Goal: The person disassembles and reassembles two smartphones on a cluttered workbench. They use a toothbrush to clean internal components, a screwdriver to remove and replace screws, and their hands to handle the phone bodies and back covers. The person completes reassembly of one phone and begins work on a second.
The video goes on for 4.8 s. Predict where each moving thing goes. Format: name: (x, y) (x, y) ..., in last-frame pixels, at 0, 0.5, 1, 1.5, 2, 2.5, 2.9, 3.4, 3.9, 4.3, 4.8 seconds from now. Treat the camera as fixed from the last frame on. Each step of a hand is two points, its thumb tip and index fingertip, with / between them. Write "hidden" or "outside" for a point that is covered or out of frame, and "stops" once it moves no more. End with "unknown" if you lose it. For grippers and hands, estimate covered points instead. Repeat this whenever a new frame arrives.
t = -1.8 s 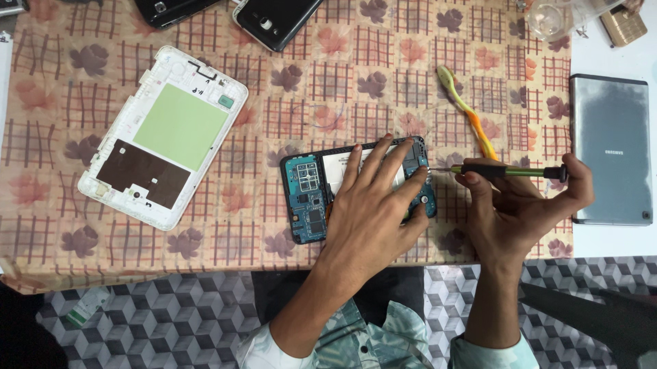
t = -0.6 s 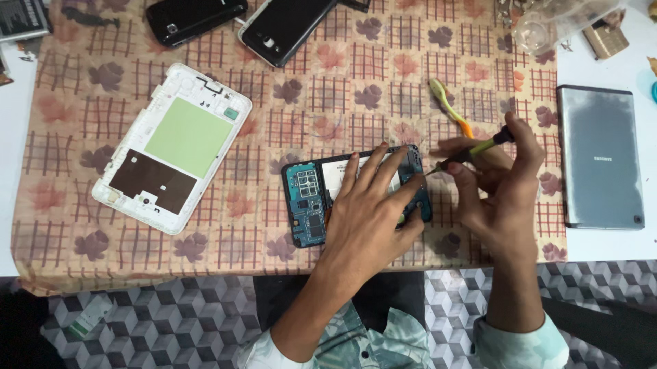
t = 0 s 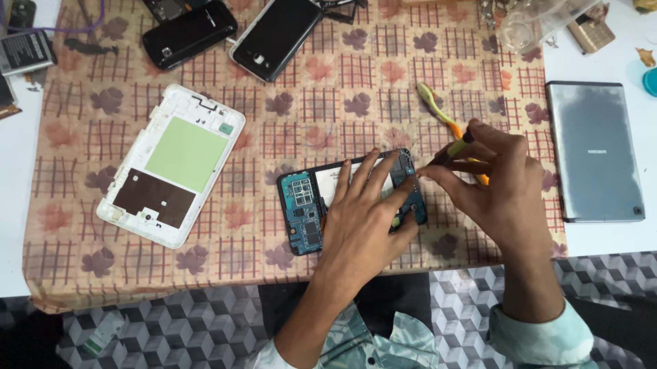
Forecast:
black and green screwdriver: (448, 154) (440, 159) (444, 144) (442, 163) (438, 159) (430, 166) (435, 161) (440, 153) (441, 150) (428, 148) (423, 155)
left hand: (410, 218)/(410, 180) (410, 217)/(407, 184) (411, 218)/(408, 181) (413, 216)/(393, 172) (425, 221)/(398, 173) (424, 221)/(395, 175) (422, 219)/(397, 174) (423, 219)/(395, 174) (422, 210)/(397, 164) (426, 207)/(398, 161) (421, 216)/(398, 166)
right hand: (432, 168)/(479, 134) (428, 175)/(468, 143) (428, 166)/(474, 139) (434, 182)/(460, 157) (426, 178)/(468, 154) (437, 169)/(461, 144) (421, 173)/(465, 148) (441, 163)/(471, 135) (440, 166)/(442, 162) (428, 165)/(459, 131) (424, 170)/(466, 132)

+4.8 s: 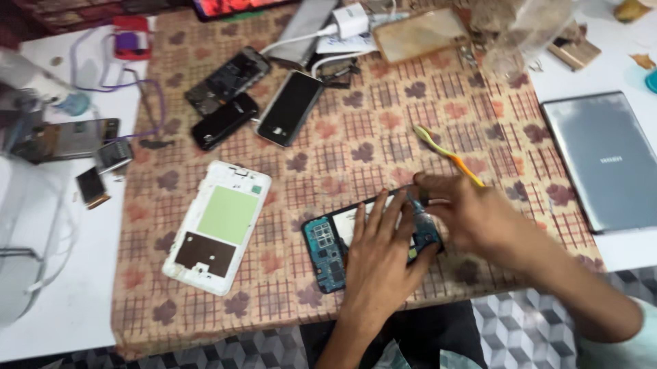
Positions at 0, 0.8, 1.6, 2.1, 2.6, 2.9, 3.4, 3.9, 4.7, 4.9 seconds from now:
black and green screwdriver: (421, 194) (424, 178) (434, 176) (535, 204) (523, 205) (520, 203) (496, 205) (491, 211) (513, 201) (513, 203)
left hand: (434, 248)/(406, 206) (436, 243)/(404, 204) (429, 245)/(402, 207) (445, 260)/(403, 208) (441, 257)/(404, 207) (436, 256)/(402, 209) (220, 238)/(219, 223) (232, 235)/(227, 234) (370, 226)/(375, 245) (391, 242)/(391, 249)
right hand: (427, 206)/(451, 170) (435, 186)/(432, 159) (423, 201)/(451, 159) (515, 202)/(590, 191) (505, 205)/(567, 186) (508, 202)/(565, 184) (481, 212)/(537, 184) (476, 213)/(530, 188) (506, 202)/(522, 177) (503, 201)/(523, 174)

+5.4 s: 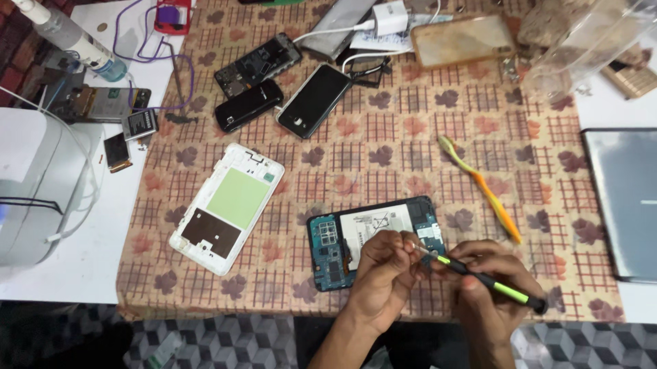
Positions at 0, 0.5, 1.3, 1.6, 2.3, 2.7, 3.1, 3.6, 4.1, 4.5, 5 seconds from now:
black and green screwdriver: (480, 278) (473, 295) (458, 300) (463, 300) (460, 301) (459, 299) (461, 303) (462, 300) (471, 300) (467, 296) (478, 282)
left hand: (402, 249)/(402, 248) (405, 247)/(406, 238) (414, 250)/(417, 240) (409, 248)/(413, 240) (411, 248)/(415, 242) (409, 246)/(411, 237) (412, 250)/(410, 240) (410, 251)/(399, 255) (415, 252)/(397, 266) (418, 250)/(402, 264) (427, 264)/(411, 270)
right hand: (471, 280)/(474, 271) (454, 293)/(462, 282) (440, 292)/(451, 290) (445, 294)/(455, 288) (442, 298)/(454, 292) (440, 298)/(452, 286) (443, 299)/(455, 291) (444, 296)/(456, 290) (448, 293)/(461, 283) (448, 295)/(462, 285) (460, 286)/(469, 274)

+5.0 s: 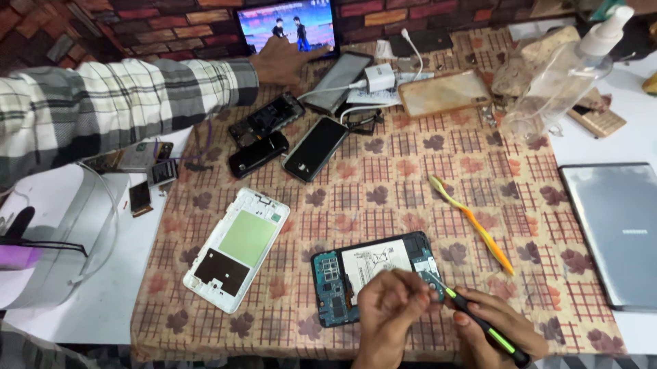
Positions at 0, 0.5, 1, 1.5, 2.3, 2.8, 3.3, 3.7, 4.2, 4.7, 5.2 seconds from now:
black and green screwdriver: (476, 317) (466, 310) (456, 305) (458, 311) (463, 309) (470, 313) (467, 313) (439, 302) (421, 303) (419, 305) (419, 292)
left hand: (423, 296)/(408, 303) (290, 291)/(282, 293) (290, 294)/(281, 293) (290, 297)/(281, 295) (347, 322)/(298, 247) (349, 327)/(310, 253) (349, 328)/(313, 259) (347, 321)/(315, 264) (348, 331)/(304, 255) (343, 327)/(303, 257) (349, 332)/(304, 256)
right hand: (460, 321)/(467, 309) (458, 311)/(468, 302) (464, 313)/(467, 299) (454, 309)/(466, 300) (454, 310)/(458, 299) (457, 310)/(460, 298) (453, 305)/(452, 295) (428, 300)/(433, 287) (412, 307)/(416, 293) (410, 309)/(414, 294) (411, 298)/(417, 282)

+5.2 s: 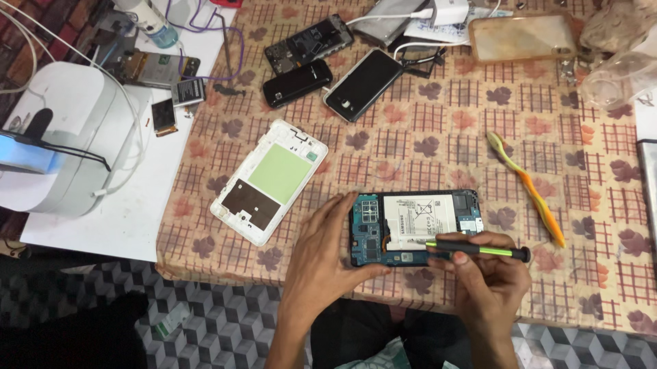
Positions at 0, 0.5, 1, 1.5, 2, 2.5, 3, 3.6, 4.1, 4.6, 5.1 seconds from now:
black and green screwdriver: (469, 248) (427, 228) (408, 212) (404, 211) (373, 203) (395, 209) (373, 204) (354, 196) (366, 187) (394, 169) (377, 181)
left hand: (386, 278)/(347, 196) (352, 248)/(336, 191) (358, 237)/(326, 191) (356, 238)/(324, 191) (356, 241)/(325, 194) (357, 239)/(328, 194) (362, 236)/(334, 196) (352, 226)/(333, 199) (358, 231)/(321, 187) (351, 225)/(321, 183) (349, 221)/(319, 182)
right hand: (459, 254)/(468, 238) (422, 233)/(468, 208) (396, 219)/(440, 197) (394, 220)/(437, 194) (370, 214)/(386, 182) (391, 215)/(422, 187) (377, 218)/(384, 189) (352, 213)/(347, 174) (361, 201)/(377, 161) (381, 189)/(414, 146) (369, 199)/(395, 160)

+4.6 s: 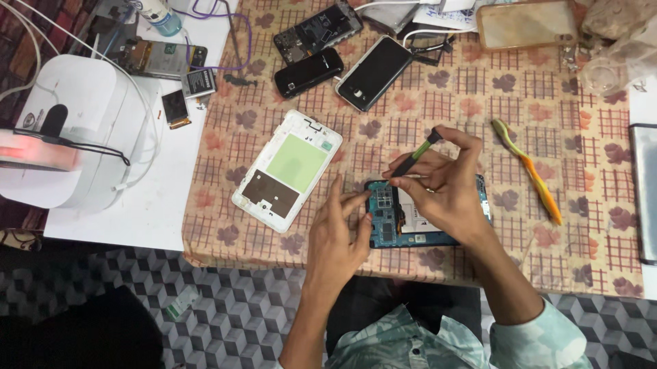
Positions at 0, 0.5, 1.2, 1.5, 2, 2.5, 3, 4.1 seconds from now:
black and green screwdriver: (412, 159) (394, 171) (408, 164) (428, 155) (521, 216) (527, 211) (529, 213) (546, 220)
opened phone with exposed blue circuit board and white battery: (428, 211) (430, 211) (430, 212) (433, 211) (433, 211) (444, 209) (442, 206) (427, 203)
left hand: (368, 214)/(338, 173) (366, 210)/(337, 172) (374, 196)/(342, 158) (348, 186)/(312, 153) (302, 165)/(258, 151) (418, 248)/(387, 168) (419, 249)/(388, 173) (270, 186)/(265, 169)
right hand: (397, 179)/(433, 136) (385, 189)/(413, 150) (397, 181)/(435, 139) (412, 174)/(463, 133) (511, 215)/(578, 195) (518, 213)/(576, 191) (518, 213)/(580, 191) (542, 225)/(567, 212)

